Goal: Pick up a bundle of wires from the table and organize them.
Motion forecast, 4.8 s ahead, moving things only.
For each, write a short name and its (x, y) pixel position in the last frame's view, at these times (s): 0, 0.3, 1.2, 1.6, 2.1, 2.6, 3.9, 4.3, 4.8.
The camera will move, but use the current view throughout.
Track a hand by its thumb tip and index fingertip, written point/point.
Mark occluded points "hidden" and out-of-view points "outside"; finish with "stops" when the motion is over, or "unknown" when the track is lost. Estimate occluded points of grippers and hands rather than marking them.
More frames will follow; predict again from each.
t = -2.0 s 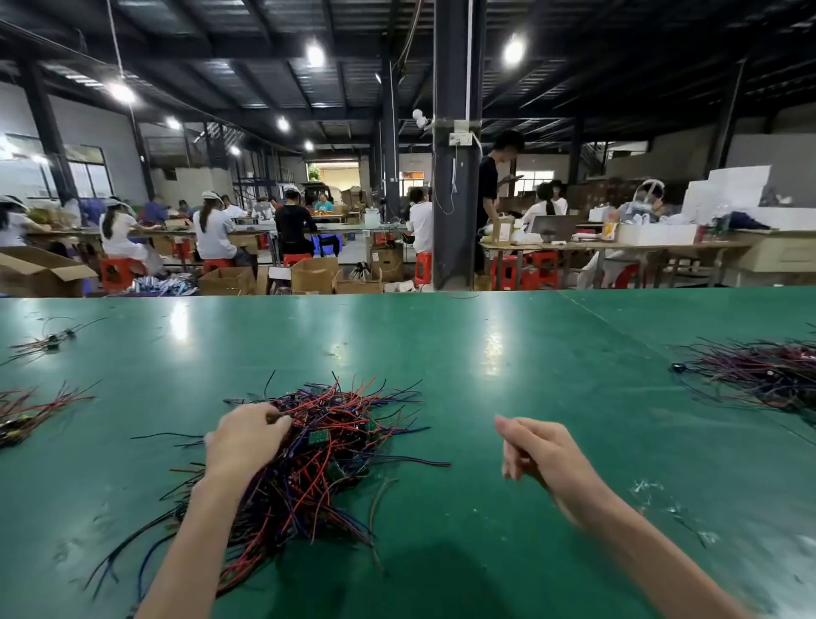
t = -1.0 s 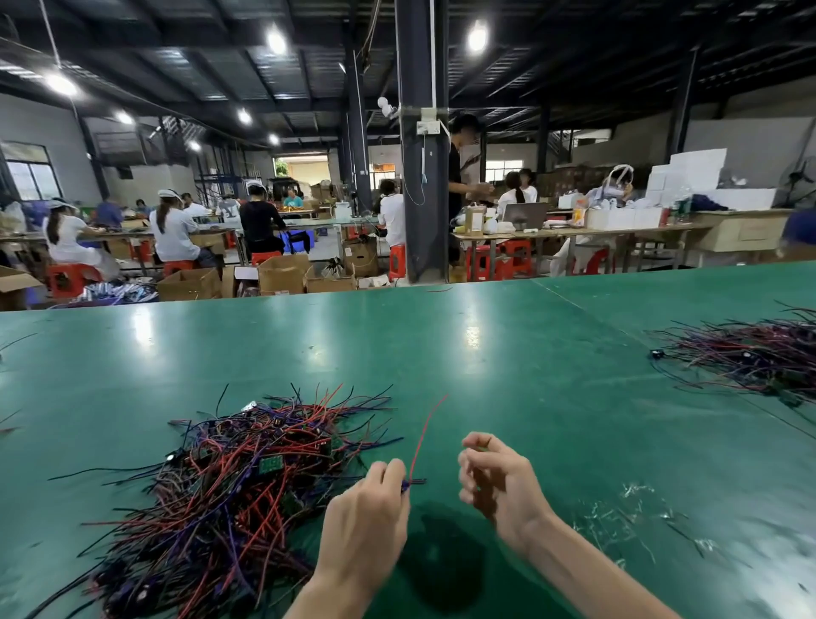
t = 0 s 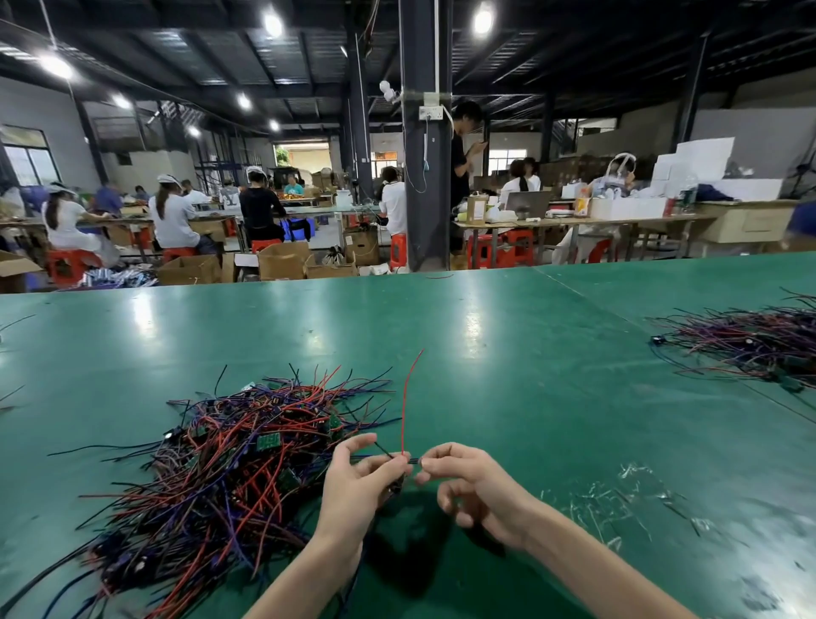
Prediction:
small circuit board with colored wires: (396, 482) (404, 490) (409, 494) (406, 497) (412, 506) (417, 504) (409, 518) (412, 518) (423, 510)
left hand: (405, 463)/(379, 438) (406, 467)/(366, 428) (415, 462)/(415, 461) (394, 446)/(395, 454) (399, 461)/(398, 453) (405, 463)/(401, 467) (388, 450)/(386, 459) (372, 436)/(370, 450) (366, 423)/(367, 438)
right hand: (419, 469)/(423, 468) (405, 486)/(410, 471) (405, 490)/(392, 478) (399, 505)/(395, 476) (403, 515)/(397, 486) (402, 485)/(400, 502) (402, 503)/(417, 520) (403, 499)/(419, 517) (416, 490)/(425, 508)

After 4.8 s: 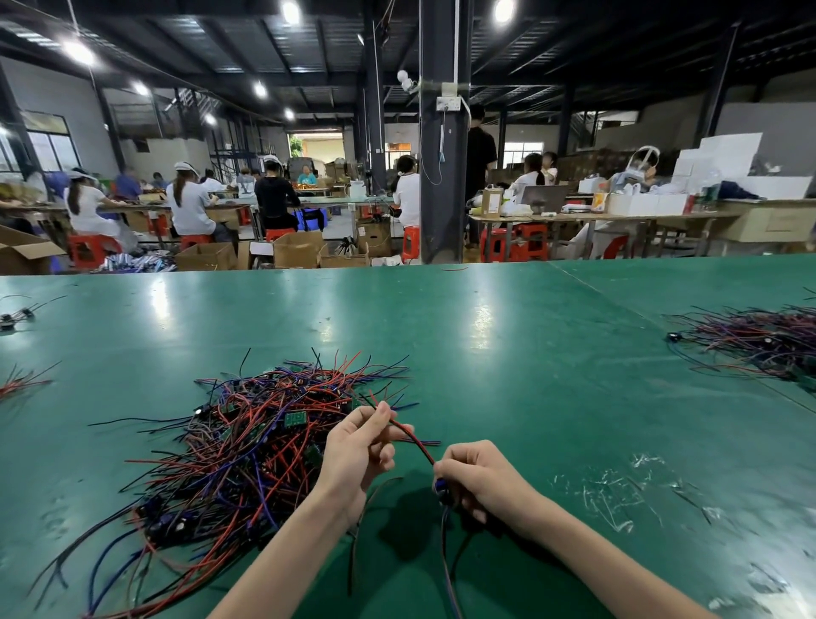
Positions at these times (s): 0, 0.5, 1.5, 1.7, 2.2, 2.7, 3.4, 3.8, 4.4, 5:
small circuit board with colored wires: (442, 488) (440, 496) (441, 501) (440, 502) (428, 517) (428, 509) (433, 504) (452, 440) (456, 441) (446, 442)
left hand: (389, 404)/(390, 418) (383, 404)/(376, 416) (371, 398)/(380, 408) (364, 409)/(374, 412) (376, 412)/(377, 430) (369, 403)/(376, 419) (359, 401)/(370, 408) (427, 441)/(431, 450) (450, 463)/(456, 472) (436, 458)/(444, 465)
right hand: (435, 469)/(444, 486) (434, 479)/(440, 495) (431, 482)/(439, 497) (429, 486)/(435, 502) (412, 500)/(427, 512) (408, 493)/(429, 507) (419, 486)/(435, 499) (451, 424)/(446, 439) (452, 423)/(447, 438) (430, 455)/(438, 461)

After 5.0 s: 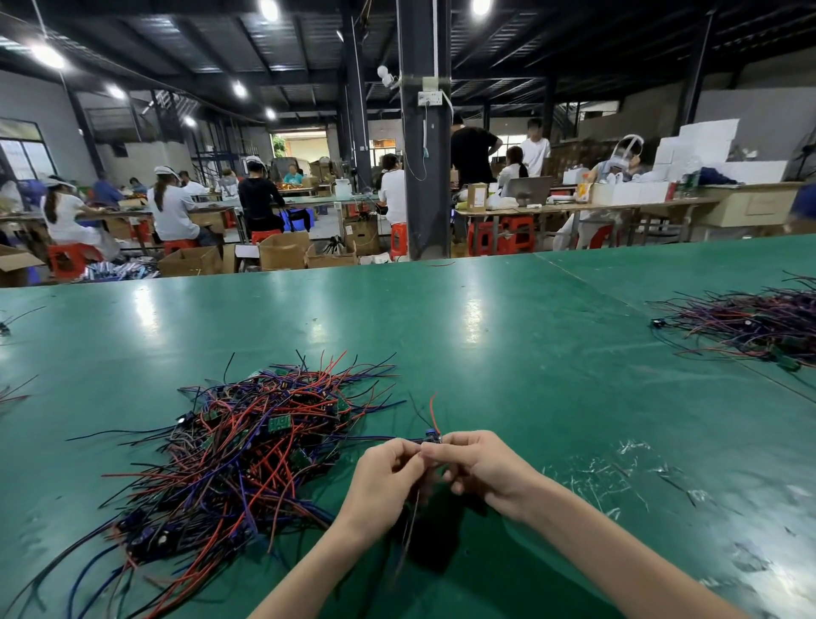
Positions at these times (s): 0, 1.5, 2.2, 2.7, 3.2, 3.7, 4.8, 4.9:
small circuit board with colored wires: (432, 439) (456, 394) (455, 392) (452, 408) (453, 409) (459, 409) (519, 417) (523, 418)
left hand: (423, 455)/(432, 463) (445, 450)/(457, 452) (447, 449)/(460, 458) (464, 475)/(482, 472) (466, 475)/(482, 484) (469, 480)/(488, 480) (466, 483)/(480, 473) (463, 482)/(478, 474)
right hand: (417, 454)/(425, 459) (441, 417)/(443, 410) (443, 414)/(444, 408) (439, 421)/(442, 417) (440, 419)/(440, 416) (445, 419)/(443, 417) (512, 423)/(515, 408) (515, 425)/(519, 408)

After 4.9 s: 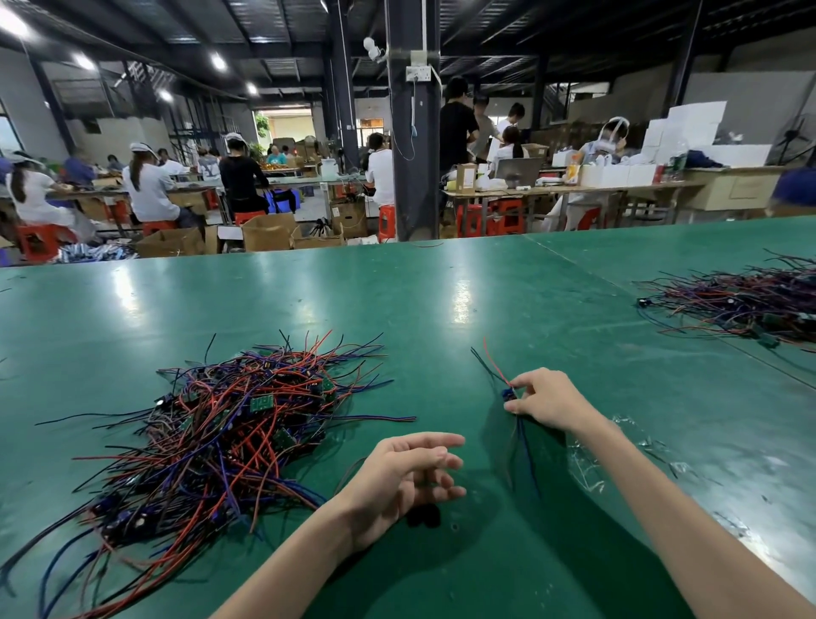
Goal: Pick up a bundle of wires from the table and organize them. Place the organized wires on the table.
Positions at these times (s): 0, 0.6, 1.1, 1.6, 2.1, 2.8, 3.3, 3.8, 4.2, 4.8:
small circuit board with colored wires: hidden hidden hidden (268, 378) (255, 358) (385, 397) (430, 383) (445, 399) (461, 319) (419, 303)
left hand: (449, 459)/(465, 451) (421, 444)/(436, 426) (261, 395)/(278, 380) (262, 376)/(273, 370) (237, 350)/(246, 344) (374, 382)/(382, 369) (397, 411)/(406, 408) (438, 457)/(441, 442) (396, 417)/(407, 414) (413, 439)/(425, 439)
right hand: (502, 403)/(506, 386) (516, 400)/(513, 391) (493, 400)/(467, 382) (473, 407)/(453, 397) (471, 405)/(451, 396) (392, 420)/(388, 390) (438, 381)/(434, 390) (445, 386)/(446, 402) (459, 316)/(459, 320) (385, 356)/(377, 353)

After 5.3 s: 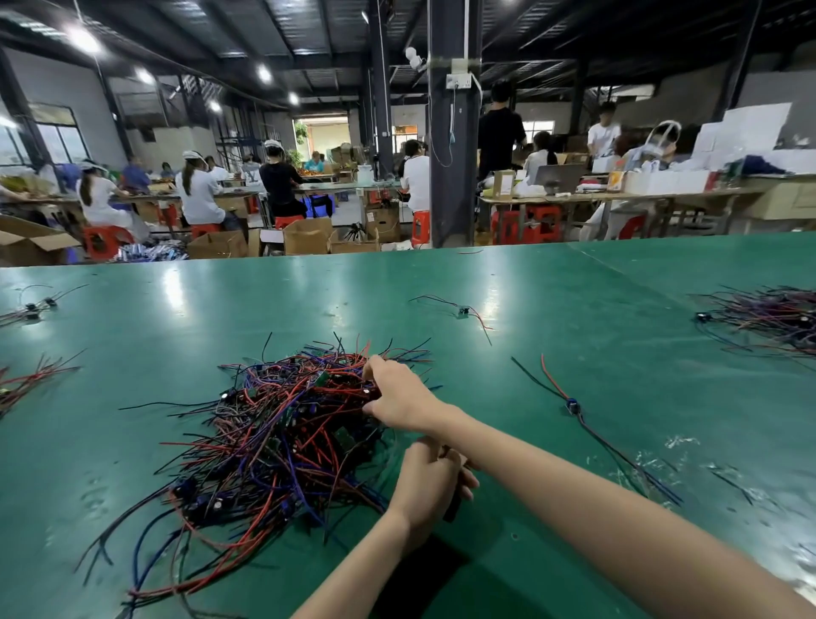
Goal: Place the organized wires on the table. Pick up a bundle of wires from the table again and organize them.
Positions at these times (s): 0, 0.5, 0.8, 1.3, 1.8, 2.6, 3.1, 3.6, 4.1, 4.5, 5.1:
small circuit board with colored wires: (371, 392) (448, 319) (471, 406) (454, 429) (457, 427) (434, 306) stops
small circuit board with colored wires: hidden hidden hidden hidden hidden hidden (320, 377) (320, 350) (454, 330) (464, 376) (470, 303)
left hand: (449, 451)/(466, 457) (455, 448)/(472, 441) (430, 414)/(450, 410) (449, 418)/(460, 422) (455, 416)/(459, 422) (369, 301)/(373, 304) (325, 385)/(318, 366) (321, 352)/(315, 341) (442, 338)/(450, 321) (453, 383)/(462, 378) (434, 330)/(431, 321)
right hand: (364, 408)/(368, 380) (436, 322)/(437, 315) (464, 410)/(455, 395) (453, 447)/(456, 419) (464, 420)/(466, 423) (494, 397)/(483, 401) (488, 404)/(477, 412) (488, 407)/(476, 412) (485, 418)/(473, 417) (483, 418)/(473, 415) (490, 416)/(482, 407)

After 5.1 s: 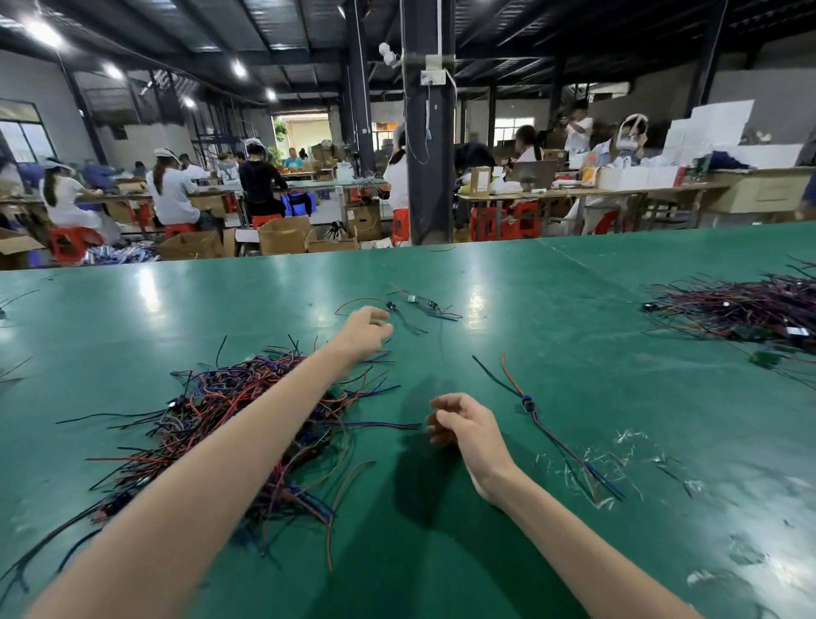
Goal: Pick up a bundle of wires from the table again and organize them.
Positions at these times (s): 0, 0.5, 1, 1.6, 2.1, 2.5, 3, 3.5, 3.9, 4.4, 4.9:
small circuit board with colored wires: hidden (290, 417) (290, 370) (277, 321) (403, 353) (432, 441) (431, 437) (422, 452) (409, 452) stops
left hand: (386, 332)/(385, 323) (296, 418)/(288, 411) (268, 339)/(274, 346) (247, 264)/(250, 265) (348, 305)/(352, 311) (376, 392)/(377, 401) (384, 400)/(381, 406) (414, 427)/(417, 426) (400, 422)/(399, 423) (400, 417)/(398, 423) (405, 417)/(402, 424)
right hand: (441, 418)/(431, 410) (439, 423)/(425, 421) (439, 424)/(424, 422) (439, 426)/(423, 423) (441, 403)/(424, 406) (409, 416)/(400, 429) (422, 412)/(419, 429) (410, 430)/(390, 447) (403, 450)/(388, 450) (398, 449)/(380, 459) (399, 437)/(382, 459)

